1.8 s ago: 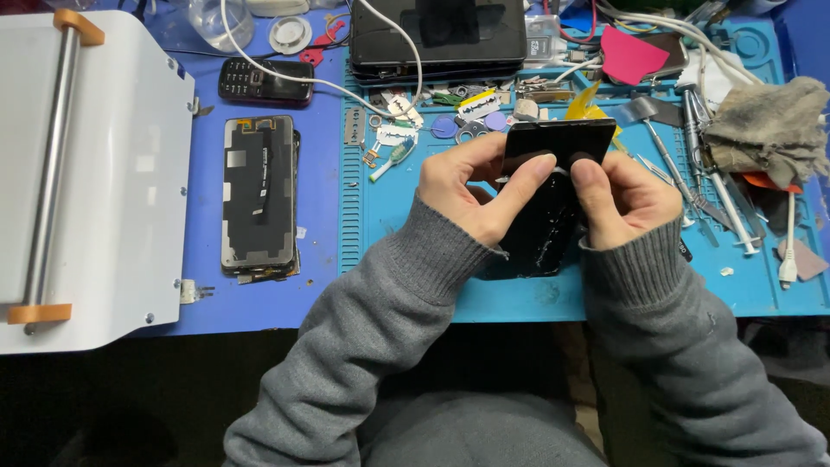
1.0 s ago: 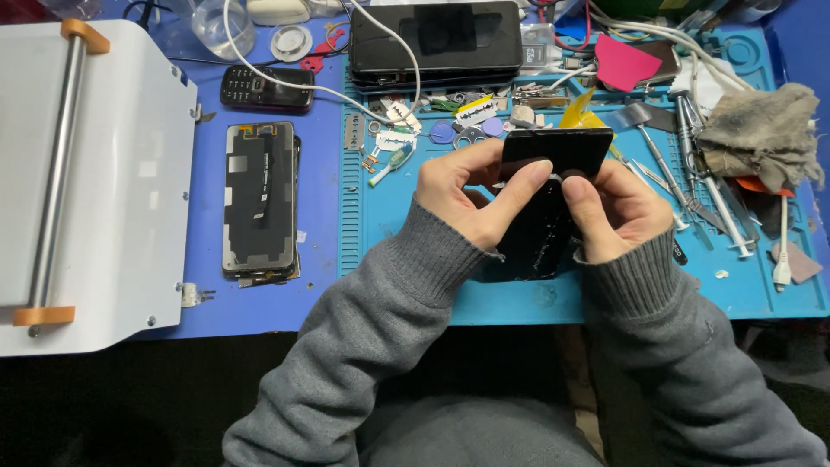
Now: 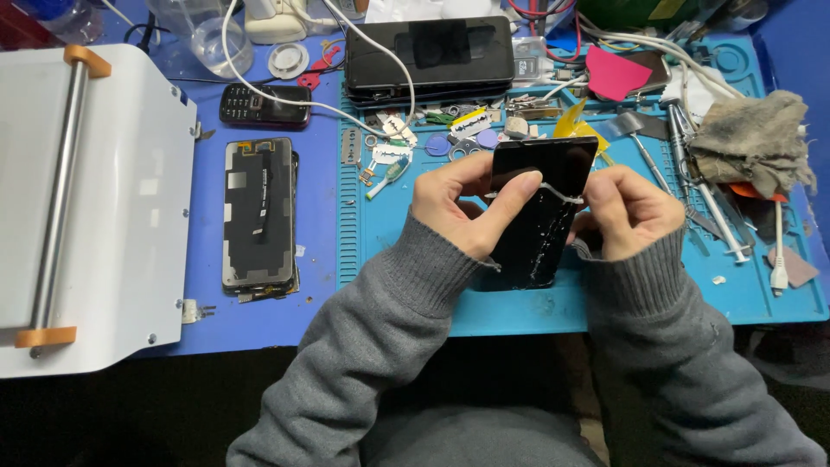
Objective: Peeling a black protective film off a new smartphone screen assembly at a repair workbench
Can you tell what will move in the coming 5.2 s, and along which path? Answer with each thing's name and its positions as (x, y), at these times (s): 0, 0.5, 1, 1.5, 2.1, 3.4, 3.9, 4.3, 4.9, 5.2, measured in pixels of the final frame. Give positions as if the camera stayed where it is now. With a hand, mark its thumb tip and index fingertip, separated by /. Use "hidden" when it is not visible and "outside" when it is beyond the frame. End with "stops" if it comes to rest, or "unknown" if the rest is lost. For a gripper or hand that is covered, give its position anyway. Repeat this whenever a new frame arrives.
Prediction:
left hand: (533, 182)/(533, 167) (531, 180)/(533, 168) (530, 179)/(533, 167) (526, 165)/(525, 170) (528, 171)/(519, 179) (530, 176)/(517, 197) stops
right hand: (593, 181)/(577, 194) (585, 208)/(572, 194) (582, 209)/(566, 199) (536, 171)/(544, 164) (539, 184)/(540, 169) (536, 192)/(536, 177) (546, 185)/(537, 174) (562, 203)/(539, 170) (555, 200)/(540, 171) (555, 198)/(544, 162)

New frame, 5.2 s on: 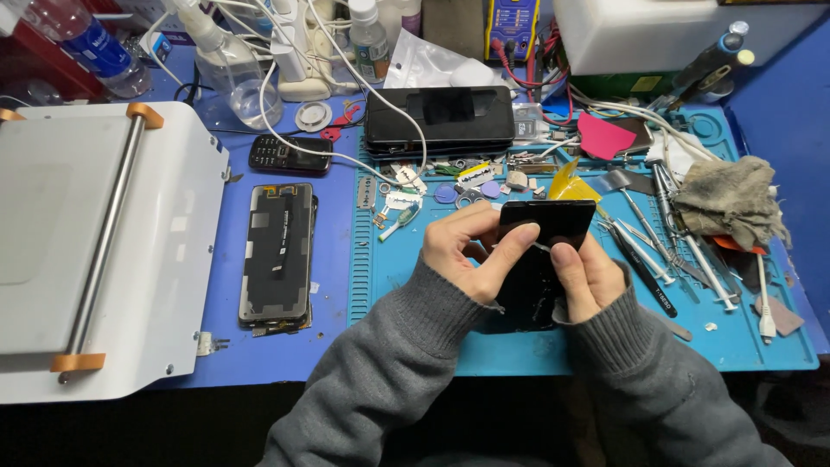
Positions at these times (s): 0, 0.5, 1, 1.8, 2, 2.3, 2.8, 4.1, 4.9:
right hand: (555, 245)/(544, 212) (564, 243)/(556, 253) (565, 254)/(557, 261) (567, 254)/(565, 264) (568, 260)/(562, 271) (577, 250)/(573, 254) (588, 253)/(568, 257) (548, 242)/(558, 236) (532, 240)/(535, 231)

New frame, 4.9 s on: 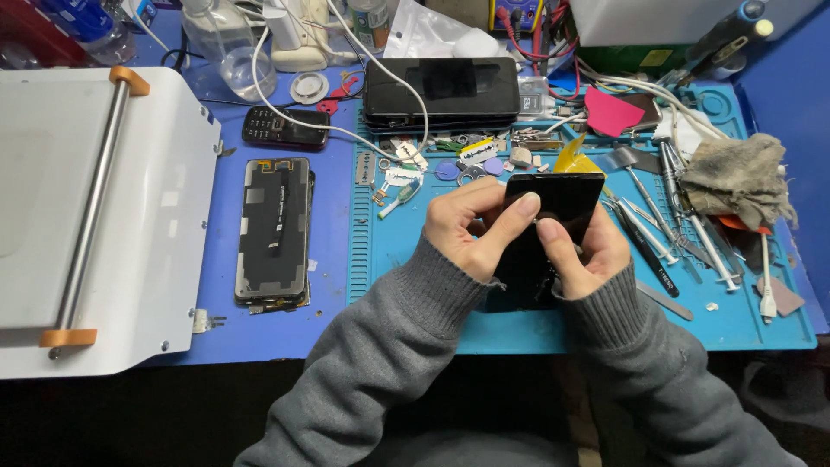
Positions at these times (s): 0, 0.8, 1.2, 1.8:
left hand: (534, 198)/(522, 223) (523, 187)/(514, 229) (521, 183)/(511, 226) (527, 190)/(515, 231)

